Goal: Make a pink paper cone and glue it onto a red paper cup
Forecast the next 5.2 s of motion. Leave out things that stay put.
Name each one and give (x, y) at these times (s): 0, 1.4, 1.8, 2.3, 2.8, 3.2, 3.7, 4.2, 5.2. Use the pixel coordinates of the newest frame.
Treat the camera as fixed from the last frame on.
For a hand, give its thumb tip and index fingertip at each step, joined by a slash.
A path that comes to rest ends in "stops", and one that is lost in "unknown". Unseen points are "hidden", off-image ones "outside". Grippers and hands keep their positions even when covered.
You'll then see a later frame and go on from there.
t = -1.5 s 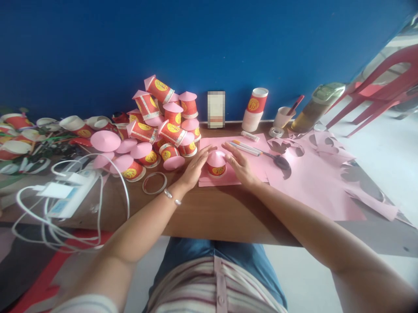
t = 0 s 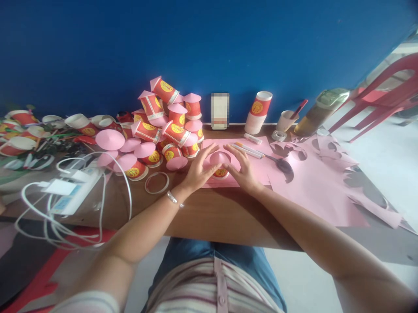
left hand: (221, 165)/(217, 143) (222, 166)/(215, 144) (222, 166)/(215, 144) (222, 166)/(216, 145) (220, 164)/(214, 143) (218, 161)/(213, 143) (214, 156)/(215, 147) (212, 153)/(216, 148) (216, 158)/(216, 146)
right hand: (223, 164)/(224, 145) (216, 176)/(224, 146) (223, 169)/(233, 142) (213, 178)/(229, 146) (225, 162)/(222, 149) (226, 162)/(224, 147) (219, 172)/(222, 148) (220, 167)/(225, 142) (222, 164)/(226, 143)

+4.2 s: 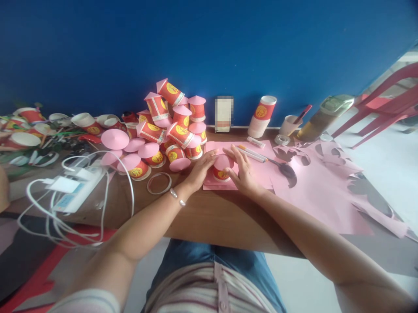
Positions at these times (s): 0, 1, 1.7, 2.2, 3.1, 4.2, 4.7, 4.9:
red paper cup with pink cone top: (222, 167) (223, 167) (223, 167) (221, 164) (222, 169) (141, 128) (138, 116) (137, 111)
left hand: (215, 156)/(220, 150) (219, 160)/(219, 149) (228, 173)/(219, 149) (227, 172)/(218, 151) (228, 177)/(219, 161) (156, 141)/(138, 118) unknown
right hand: (224, 169)/(229, 144) (226, 167)/(230, 145) (233, 164)/(236, 145) (239, 159)/(239, 147) (218, 183)/(220, 162) (219, 180)/(221, 163) stops

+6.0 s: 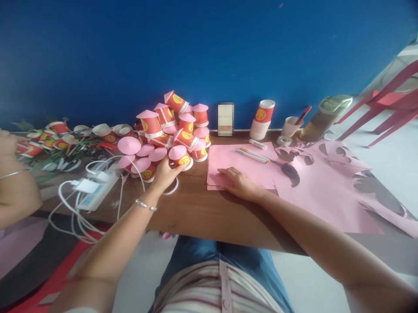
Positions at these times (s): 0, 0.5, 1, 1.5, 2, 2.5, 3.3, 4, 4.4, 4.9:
red paper cup with pink cone top: (185, 139) (185, 139) (185, 139) (187, 140) (180, 126) (172, 138) (192, 135) (210, 132) (195, 132) (185, 134)
left hand: (187, 165)/(179, 157) (185, 168)/(178, 161) (172, 159)/(175, 144) (178, 142)/(191, 138) (169, 137)/(181, 118) (176, 135)/(183, 120) unknown
right hand: (221, 185)/(217, 171) (221, 185)/(217, 174) (221, 185)/(217, 175) (223, 185)/(217, 177) (224, 184)/(217, 177) (224, 184)/(217, 178) (223, 183)/(218, 166) (207, 142)/(207, 122) (194, 140)/(192, 122) (193, 145)/(191, 124)

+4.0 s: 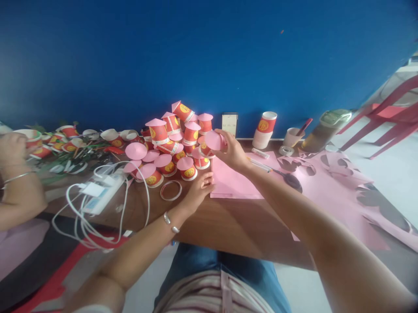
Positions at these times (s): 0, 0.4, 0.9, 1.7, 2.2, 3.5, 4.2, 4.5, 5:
red paper cup with pink cone top: (216, 142) (200, 141) (191, 143) (186, 145) stops
left hand: (217, 185)/(213, 174) (215, 185)/(213, 178) (214, 184)/(213, 179) (214, 185)/(215, 181) (215, 186)/(216, 183) (214, 189)/(215, 186) (215, 192)/(217, 193) stops
right hand: (212, 151)/(213, 131) (199, 148)/(197, 131) (198, 152)/(197, 132) (201, 161)/(203, 155) (207, 161)/(207, 163) (240, 177)/(235, 169) (264, 172)/(261, 164) (275, 177)/(271, 170) (308, 237)/(301, 226)

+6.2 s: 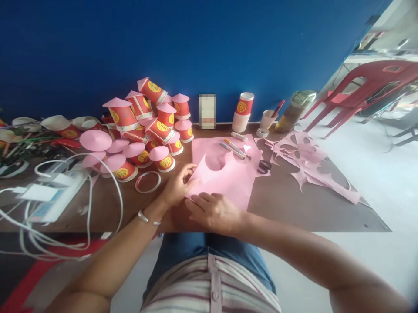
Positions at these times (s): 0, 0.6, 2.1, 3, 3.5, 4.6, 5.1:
pink paper sheet with round cutout: (224, 181) (223, 177) (226, 164) (222, 174) (225, 171) stops
thin white tape ring: (148, 182) (148, 182) (148, 182) (148, 182) (148, 182) (150, 181) (217, 178)
left hand: (197, 179)/(197, 168) (191, 168)/(183, 154) (199, 175)/(188, 159) (196, 172)/(191, 160) (201, 181)/(205, 169) (158, 188)/(157, 189) (210, 186)/(209, 192)
right hand: (196, 208)/(187, 200) (241, 166)/(237, 167) (226, 137)/(223, 146) (246, 165)/(238, 163) (245, 148)/(245, 148) (245, 150)/(242, 147) (243, 151)/(242, 152)

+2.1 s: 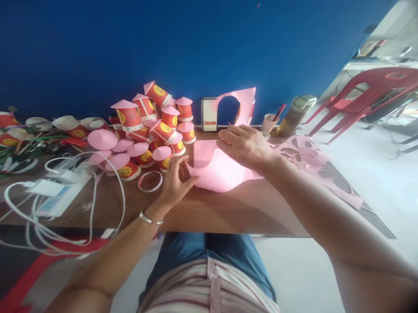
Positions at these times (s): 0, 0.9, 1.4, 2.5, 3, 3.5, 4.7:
pink paper sheet with round cutout: (225, 163) (222, 175) (225, 172) stops
thin white tape ring: (150, 181) (150, 181) (150, 181) (151, 181) (217, 179) (230, 178) (229, 178)
left hand: (200, 175)/(189, 159) (196, 172)/(192, 161) (201, 181)/(205, 170) (159, 187)/(158, 188) (210, 187)/(209, 193) (226, 186)/(222, 189) (193, 191)/(193, 194)
right hand: (225, 138)/(223, 147) (246, 167)/(238, 165) (245, 150)/(245, 150) (245, 152)/(243, 149) (243, 153)/(243, 154) (243, 153)/(242, 154) (230, 169)/(227, 167)

